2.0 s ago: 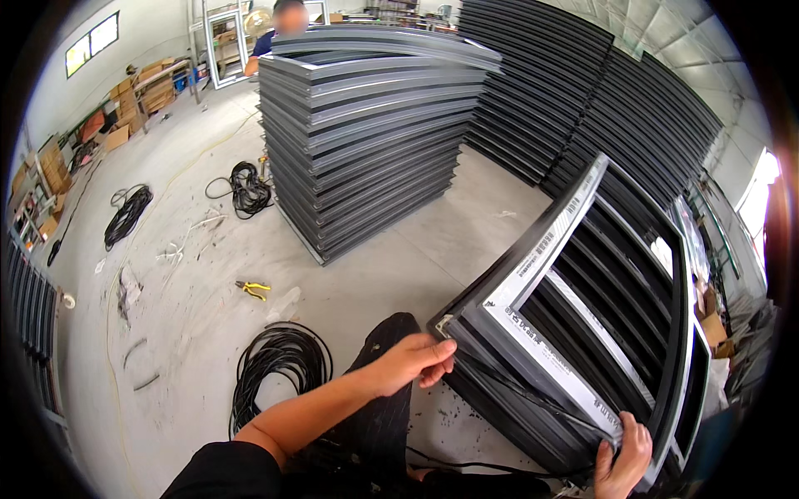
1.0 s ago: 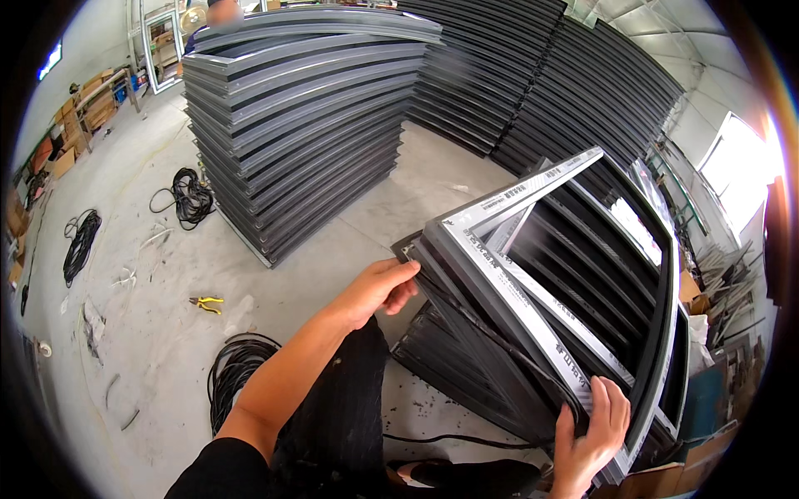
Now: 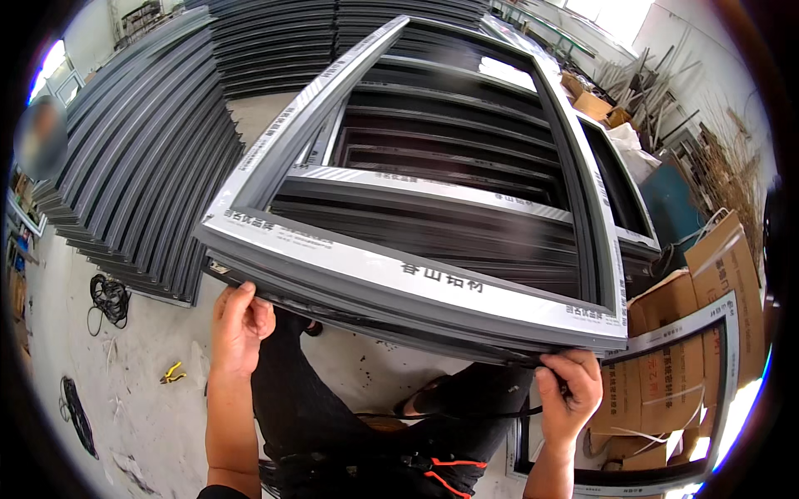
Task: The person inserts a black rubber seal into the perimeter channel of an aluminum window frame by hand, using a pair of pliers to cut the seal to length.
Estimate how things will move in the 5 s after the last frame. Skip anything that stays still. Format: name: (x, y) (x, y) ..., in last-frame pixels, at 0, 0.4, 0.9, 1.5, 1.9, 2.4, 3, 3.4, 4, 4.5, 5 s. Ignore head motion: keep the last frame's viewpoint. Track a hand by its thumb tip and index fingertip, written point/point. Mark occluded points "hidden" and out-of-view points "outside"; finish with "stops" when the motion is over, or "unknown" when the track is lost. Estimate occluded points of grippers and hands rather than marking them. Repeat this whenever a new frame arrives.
black rubber seal strip: (399, 338) (391, 338) (390, 338) (364, 356) (324, 347) (323, 350) (313, 354) (311, 357) (313, 356) (314, 355) (310, 349)
orange-handled cutting pliers: (439, 470) (439, 470) (439, 470) (439, 470) (436, 471) (450, 459) (422, 412) (429, 413) (428, 411) (430, 410) (440, 413)
left hand: (247, 283)/(252, 309) (242, 280)/(249, 306) (237, 293)/(262, 316) (443, 422)/(446, 413) (400, 397)/(394, 392) (403, 396)/(400, 390) (408, 396)/(404, 389) (405, 412)/(398, 405) (406, 417)/(396, 408) (406, 412)/(392, 405) (418, 402)/(409, 395)
right hand: (538, 374)/(547, 361) (508, 377)/(521, 366) (508, 382)/(519, 375) (462, 421)/(467, 412) (437, 465)/(443, 445) (441, 465)/(434, 450) (400, 428)/(405, 419) (404, 423)/(404, 409) (415, 428)/(415, 412) (418, 425)/(418, 406) (438, 433)/(457, 428)

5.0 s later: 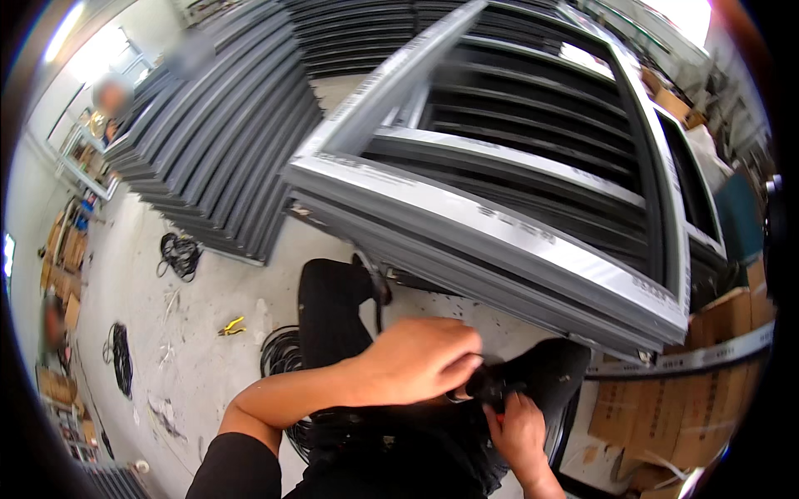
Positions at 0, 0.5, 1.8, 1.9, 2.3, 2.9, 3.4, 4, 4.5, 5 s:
black rubber seal strip: (378, 297) (452, 297) (443, 275) (443, 276) (455, 285) (448, 287) (449, 287) (461, 296) (481, 305) (485, 306)
orange-handled cutting pliers: (492, 392) (490, 449) stops
left hand: (475, 367)/(467, 358) (543, 384)/(548, 373) (384, 246)/(405, 277) (391, 246)/(413, 281) (437, 269)/(456, 304) (388, 250)/(417, 283) (469, 288)/(478, 318) (507, 305)/(516, 332) (532, 312)/(532, 341) (541, 318)/(536, 345)
right hand: (484, 413)/(504, 411) (512, 404)/(540, 374) (551, 332)/(564, 332) (554, 332)/(565, 333) (553, 329)/(563, 330) (541, 335)/(546, 324) (544, 345)/(547, 320) (576, 378)/(579, 375) (573, 332)/(540, 347) (595, 335)/(557, 353)

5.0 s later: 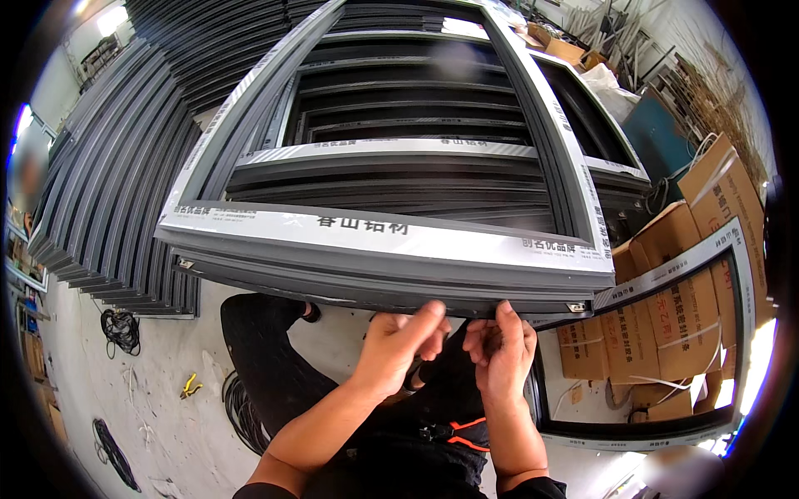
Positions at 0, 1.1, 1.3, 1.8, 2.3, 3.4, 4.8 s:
dark aluminum window frame with white film: (399, 137) (399, 137) (399, 137) (399, 137) (399, 137) (398, 131) (508, 192)
black rubber seal strip: (381, 307) (386, 309) (383, 310) (379, 309) (380, 308) (385, 304) (364, 319)
left hand: (440, 304)/(447, 330) (475, 313)/(475, 335) (469, 311)/(475, 334) (475, 308)/(477, 338) (419, 299)/(442, 330) (182, 261)/(195, 279) (312, 273)/(357, 286)
right hand: (510, 303)/(475, 330) (494, 329)/(497, 310) (498, 324)/(499, 313) (499, 321)/(501, 314) (502, 324)/(504, 314) (472, 330)/(468, 317) (466, 415)/(522, 373)

